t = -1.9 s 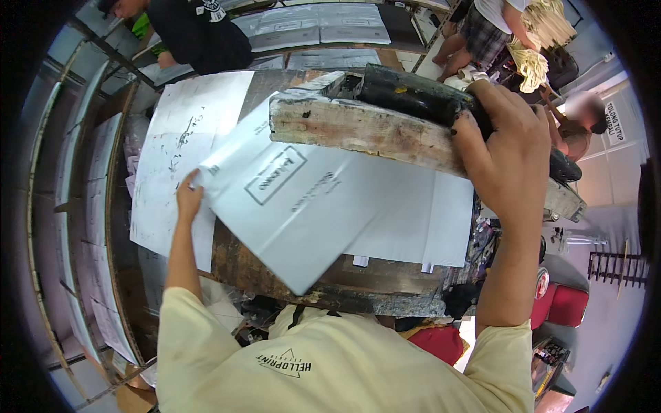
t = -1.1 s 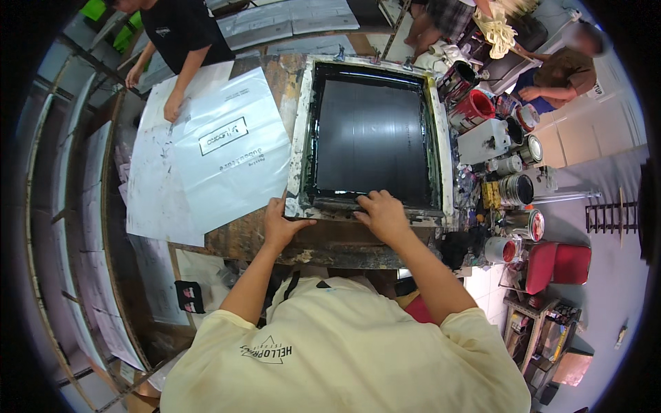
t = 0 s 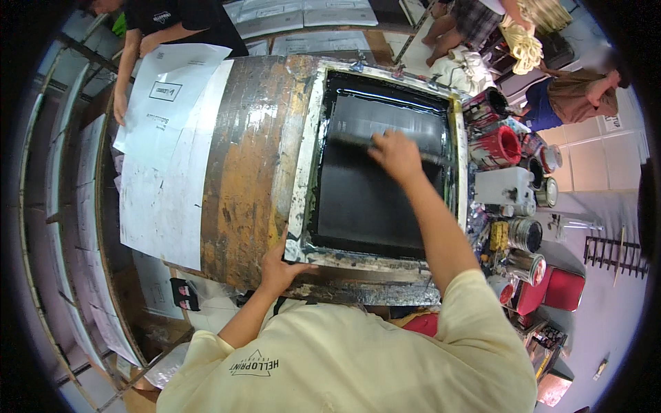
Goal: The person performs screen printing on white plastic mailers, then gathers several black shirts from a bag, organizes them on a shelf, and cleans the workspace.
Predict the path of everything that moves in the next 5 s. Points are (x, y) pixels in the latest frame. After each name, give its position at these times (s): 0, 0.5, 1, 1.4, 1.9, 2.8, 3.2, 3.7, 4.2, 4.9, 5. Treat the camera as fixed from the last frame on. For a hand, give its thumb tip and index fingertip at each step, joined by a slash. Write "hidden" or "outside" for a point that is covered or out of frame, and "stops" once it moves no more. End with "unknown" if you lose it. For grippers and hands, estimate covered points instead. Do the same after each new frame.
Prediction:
wooden screen printing frame: (378, 170) (412, 178) (417, 121) (438, 145) (409, 128) (383, 169) (378, 165) (380, 166) (397, 174) (420, 145) (420, 153)
ink-stained squeegee: (390, 149) (422, 193) (471, 91) (475, 110) (466, 106) (383, 245) (385, 159) (394, 111) (404, 230) (471, 115) (470, 126)
white plastic mailer: (391, 225) (391, 225) (388, 183) (398, 183) (299, 178) (225, 155) stops
white plastic mailer: hidden hidden hidden (387, 242) (387, 242) (387, 242) (387, 242) (387, 242) (387, 242) (387, 242) (384, 197)
left hand: (312, 267)/(289, 227) (315, 225)/(266, 170) (348, 265)/(315, 226) (341, 206)/(327, 185) (202, 191)/(192, 174) (316, 253)/(293, 216) (314, 264)/(289, 224) (318, 267)/(289, 224) (313, 240)/(282, 199) (349, 257)/(317, 224) (354, 249)/(324, 218)
right hand: (370, 152)/(378, 142) (389, 201)/(414, 184) (448, 88)/(465, 63) (426, 97)/(453, 83) (441, 104)/(466, 95) (361, 252)/(365, 237) (367, 168)/(369, 151) (378, 114)/(384, 103) (374, 234)/(391, 216) (430, 118)/(451, 89) (424, 122)/(447, 93)

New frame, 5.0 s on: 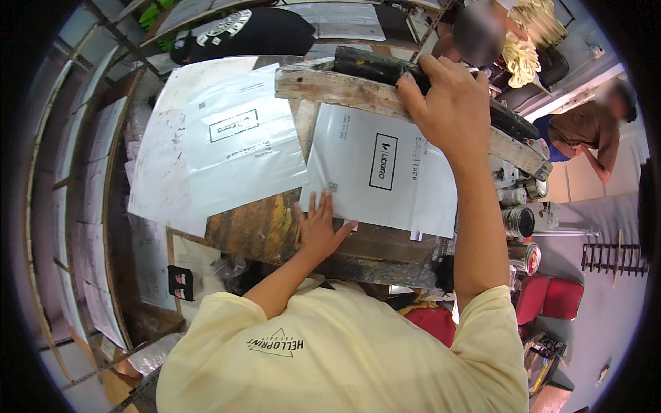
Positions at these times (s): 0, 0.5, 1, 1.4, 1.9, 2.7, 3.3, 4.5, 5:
wooden screen printing frame: (405, 103) (403, 104) (409, 108) (407, 107) (418, 106) (413, 104) (412, 104) (428, 102) (427, 99)
white plastic mailer: (382, 167) (378, 167) (374, 185) (378, 184) (379, 184) (376, 184) (374, 184) (379, 182) (378, 181)
left hand: (354, 222)/(328, 192) (327, 198)/(321, 182) (309, 222)/(303, 207) (308, 221)/(301, 206) (308, 221)/(301, 207) (311, 222)/(304, 207) (313, 223)/(305, 206) (379, 275)/(389, 249) (373, 274)/(384, 248)
right hand: (404, 77)/(422, 64) (408, 83)/(428, 80) (408, 87)/(427, 79) (404, 86)/(423, 76) (407, 77)/(422, 58) (411, 82)/(432, 83) (411, 85)/(431, 83) (409, 62)/(431, 69) (404, 66)/(425, 61)

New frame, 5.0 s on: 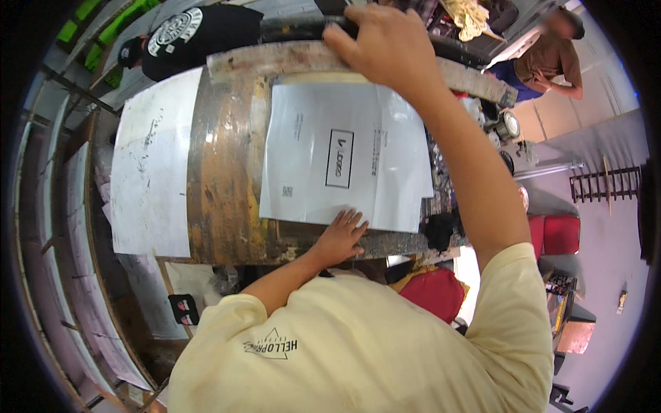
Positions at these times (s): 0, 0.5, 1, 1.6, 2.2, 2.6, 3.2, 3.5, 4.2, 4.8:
wooden screen printing frame: (364, 60) (352, 90) (351, 81) (362, 92) (364, 69) (352, 66) (329, 68) (336, 68) (345, 127) (340, 132)
ink-stained squeegee: (374, 33) (368, 129) (369, 115) (377, 74) (376, 41) (370, 38) (362, 40) (362, 40) (358, 164) (344, 71)
white plastic mailer: (343, 157) (327, 210) (323, 212) (339, 169) (341, 158) (293, 172) (233, 178) (213, 181) (205, 176) (205, 176)
left hand: (362, 250)/(366, 222) (358, 256)/(366, 225) (324, 230)/(318, 211) (257, 207)/(249, 201) (256, 199)/(255, 197) (194, 187)/(194, 187) (148, 189)/(148, 188) (142, 177)/(127, 177) (292, 222)/(258, 192) (294, 227)/(262, 196)
right hand: (331, 33)/(354, 24) (334, 147)/(348, 122) (333, 132)/(348, 108) (328, 74)/(352, 62) (332, 34)/(359, 35) (335, 33)/(358, 32) (350, 41)/(365, 23) (340, 46)/(358, 29) (353, 171)/(340, 153) (334, 77)/(330, 68)

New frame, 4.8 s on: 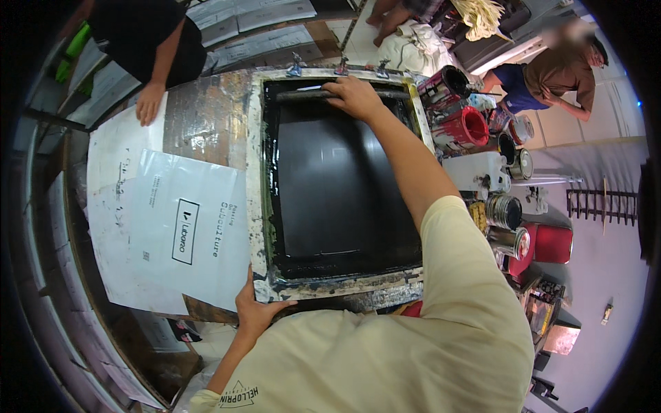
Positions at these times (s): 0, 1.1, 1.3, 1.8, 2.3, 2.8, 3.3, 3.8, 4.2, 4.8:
wooden screen printing frame: (339, 184) (369, 223) (358, 187) (390, 202) (396, 193) (353, 208) (343, 185) (341, 179) (342, 183) (340, 177)
ink-stained squeegee: (343, 95) (414, 203) (414, 166) (448, 166) (503, 191) (374, 244) (356, 267) (343, 125) (356, 168) (349, 254)
white plastic mailer: (189, 230) (189, 230) (195, 236) (189, 242) (187, 253) stops
left hand: (294, 301)/(255, 263) (261, 276)/(188, 233) (247, 294)/(217, 282) (221, 278)/(186, 267) (374, 290)/(368, 248) (279, 276)/(237, 235) (295, 287)/(259, 253) (291, 296)/(267, 274) (290, 293)/(264, 270) (290, 278)/(257, 249)
right hand: (330, 103)/(325, 89) (372, 218)/(394, 192) (414, 177)/(431, 131) (410, 171)/(430, 145) (426, 150)/(444, 125) (351, 251)/(358, 220) (338, 279)/(338, 261) (327, 138)/(326, 121) (338, 176)/(340, 159) (334, 266)/(331, 245)

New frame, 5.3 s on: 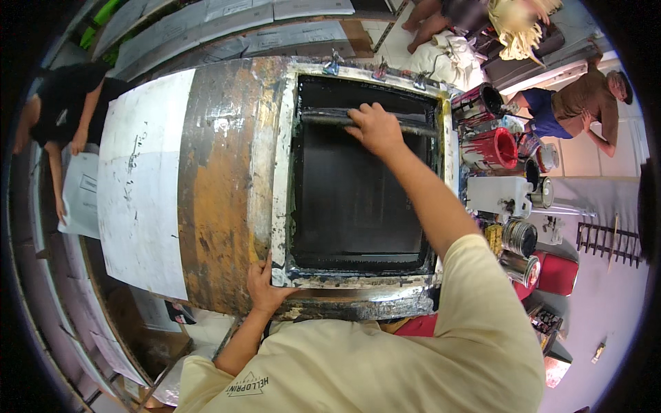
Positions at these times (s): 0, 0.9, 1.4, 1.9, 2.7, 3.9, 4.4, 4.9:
wooden screen printing frame: (364, 178) (383, 201) (452, 246) (432, 221) (413, 208) (379, 211) (363, 180) (366, 179)
ink-stained squeegee: (370, 123) (383, 271) (495, 213) (491, 193) (482, 176) (392, 265) (365, 250) (378, 105)
white plastic mailer: (368, 209) (368, 209) (368, 209) (371, 199) (287, 208) (233, 151) stops
left hand: (297, 289)/(271, 251) (296, 284)/(276, 258) (321, 273)/(280, 235) (337, 281)/(304, 250) (187, 236)/(177, 218) (296, 281)/(272, 250) (298, 281)/(270, 246) (301, 292)/(271, 251)
right hand: (350, 131)/(352, 114) (351, 275)/(365, 259) (441, 215)/(471, 175) (443, 198)/(472, 144) (471, 189)/(494, 131) (366, 269)/(376, 248) (347, 261)/(348, 241) (355, 108)/(360, 96)

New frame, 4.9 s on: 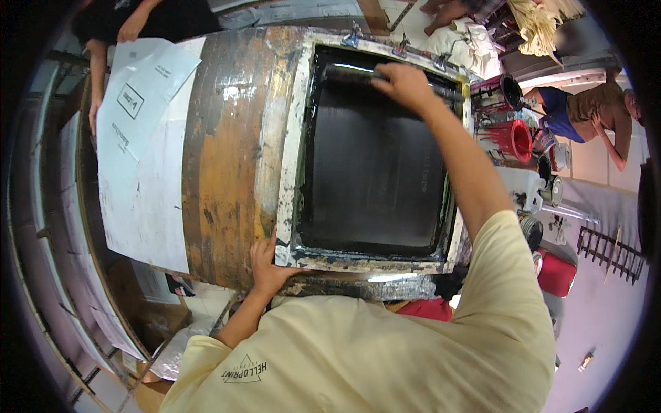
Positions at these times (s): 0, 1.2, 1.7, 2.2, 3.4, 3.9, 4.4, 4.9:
wooden screen printing frame: (377, 157) (456, 234) (462, 199) (451, 189) (439, 152) (420, 106) (401, 137) (438, 198)
ink-stained squeegee: (395, 83) (512, 214) (525, 179) (520, 175) (541, 137) (522, 156) (516, 172) (493, 183)
white plastic mailer: (414, 330) (414, 330) (414, 330) (377, 331) (303, 218) (196, 142) (93, 204) (138, 228)
left hand: (304, 268)/(276, 226) (327, 245)/(284, 208) (338, 252)/(302, 216) (291, 226)/(288, 220) (194, 155)/(196, 156) (140, 112)/(132, 104) (271, 205)/(233, 183) (231, 209)/(200, 192)
right hand: (371, 84)/(376, 72) (460, 217)/(496, 183) (479, 176)/(511, 125) (482, 178)/(514, 118) (526, 155)/(542, 125) (519, 201)/(547, 150) (516, 198)/(541, 144) (475, 200)/(504, 170)

